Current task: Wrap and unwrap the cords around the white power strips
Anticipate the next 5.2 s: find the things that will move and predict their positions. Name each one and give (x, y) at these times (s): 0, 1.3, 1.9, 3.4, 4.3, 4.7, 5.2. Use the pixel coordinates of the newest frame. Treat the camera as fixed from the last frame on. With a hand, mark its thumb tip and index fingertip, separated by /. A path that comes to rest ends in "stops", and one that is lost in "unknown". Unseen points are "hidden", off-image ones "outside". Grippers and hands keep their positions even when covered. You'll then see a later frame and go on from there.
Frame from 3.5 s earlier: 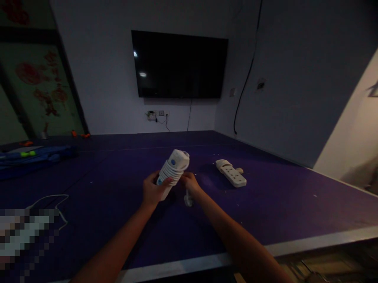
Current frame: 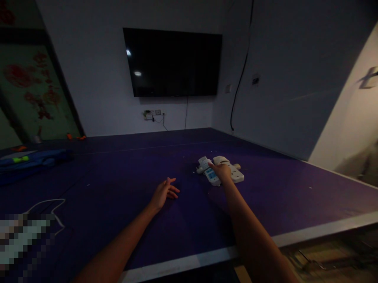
left hand: (169, 177)/(176, 179) (164, 174)/(184, 178) (166, 174)/(184, 178) (143, 173)/(159, 169) stops

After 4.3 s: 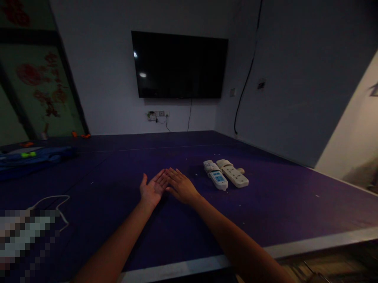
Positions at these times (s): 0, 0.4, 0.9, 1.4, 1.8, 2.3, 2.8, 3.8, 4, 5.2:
left hand: (147, 174)/(163, 171) (146, 174)/(162, 170) (147, 174)/(163, 171) (149, 173)/(163, 171) (148, 172)/(164, 172) (148, 171)/(149, 171) (139, 169)/(139, 183) (166, 181)/(159, 190) (166, 181)/(159, 191) (172, 182)/(170, 185)
right hand: (165, 190)/(163, 177) (168, 186)/(166, 174) (165, 192)/(162, 179) (163, 193)/(159, 178) (167, 187)/(164, 172) (182, 178)/(179, 179) (194, 181)/(189, 182) (192, 179)/(186, 182) (189, 181)/(184, 184) (188, 170)/(187, 175)

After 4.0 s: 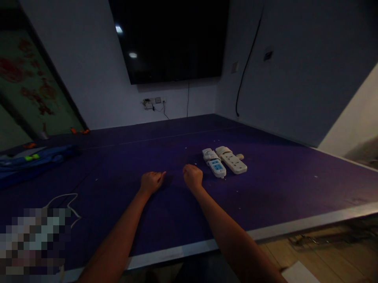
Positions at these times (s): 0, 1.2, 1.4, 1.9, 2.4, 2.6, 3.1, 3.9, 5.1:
white power strip with blue sockets: (214, 164) (214, 164) (214, 164) (214, 164) (214, 164) (214, 164) (214, 164) (214, 160) (159, 166)
left hand: (165, 173)/(160, 183) (171, 174)/(170, 176) (165, 175)/(168, 178) (171, 173)/(170, 169) (162, 175)/(167, 163) (164, 173)/(167, 163) (160, 174)/(168, 163) (167, 171)/(159, 156) (157, 167)/(164, 166)
right hand: (188, 171)/(184, 174) (186, 162)/(186, 165) (189, 164)/(184, 163) (190, 161)/(187, 158) (194, 165)/(186, 158) (194, 163)/(189, 158) (199, 162)/(192, 157) (212, 166)/(218, 155) (170, 180)/(163, 168)

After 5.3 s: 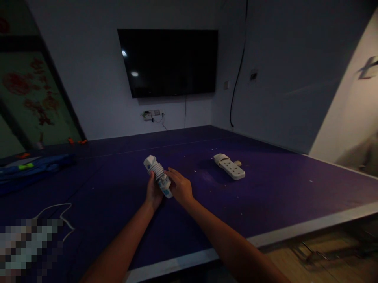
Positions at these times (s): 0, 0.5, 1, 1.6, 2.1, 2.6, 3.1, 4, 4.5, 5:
white power strip with blue sockets: (159, 176) (158, 180) (170, 185) (166, 182) (159, 175) (160, 177) (162, 176) (161, 177) (156, 177) (155, 182)
left hand: (154, 172)/(163, 172) (146, 172)/(170, 173) (168, 179)/(177, 180) (176, 188)/(160, 168) (168, 178)/(149, 170) (168, 180)/(152, 172) (172, 183)/(154, 170) (160, 175)/(151, 167) (157, 173)/(145, 170) (152, 171)/(142, 172)
right hand: (170, 183)/(163, 173) (194, 164)/(188, 166) (195, 165)/(191, 165) (199, 159)/(193, 158) (196, 167)/(192, 171) unknown

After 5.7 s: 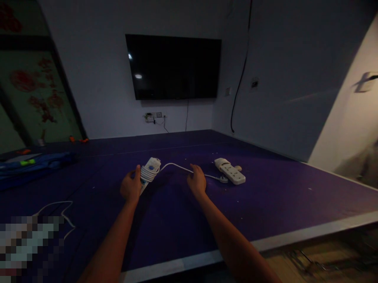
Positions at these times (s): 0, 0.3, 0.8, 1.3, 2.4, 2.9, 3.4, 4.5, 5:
white power strip with blue sockets: (146, 175) (157, 180) (168, 191) (174, 203) (136, 174) (147, 177) (155, 180) (144, 176) (157, 179)
left hand: (138, 167)/(136, 173) (151, 170)/(145, 172) (167, 180)/(162, 182) (174, 192)/(170, 189) (120, 173)/(133, 174) (136, 169)/(144, 175) (151, 171)/(160, 179) (136, 170)/(142, 177) (152, 169)/(156, 177)
right hand: (191, 175)/(189, 165) (176, 181)/(169, 173) (174, 184)/(170, 171) (168, 191)/(164, 182) (175, 187)/(173, 181) (159, 203)/(159, 190) (178, 171)/(176, 179) (203, 164)/(198, 170) (196, 170)/(197, 162)

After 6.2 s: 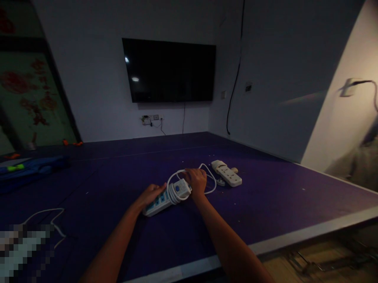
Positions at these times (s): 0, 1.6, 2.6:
white power strip with blue sockets: (168, 197) (167, 199) (138, 178)
right hand: (183, 172)/(184, 171) (179, 177)/(178, 179) (180, 175)/(180, 178)

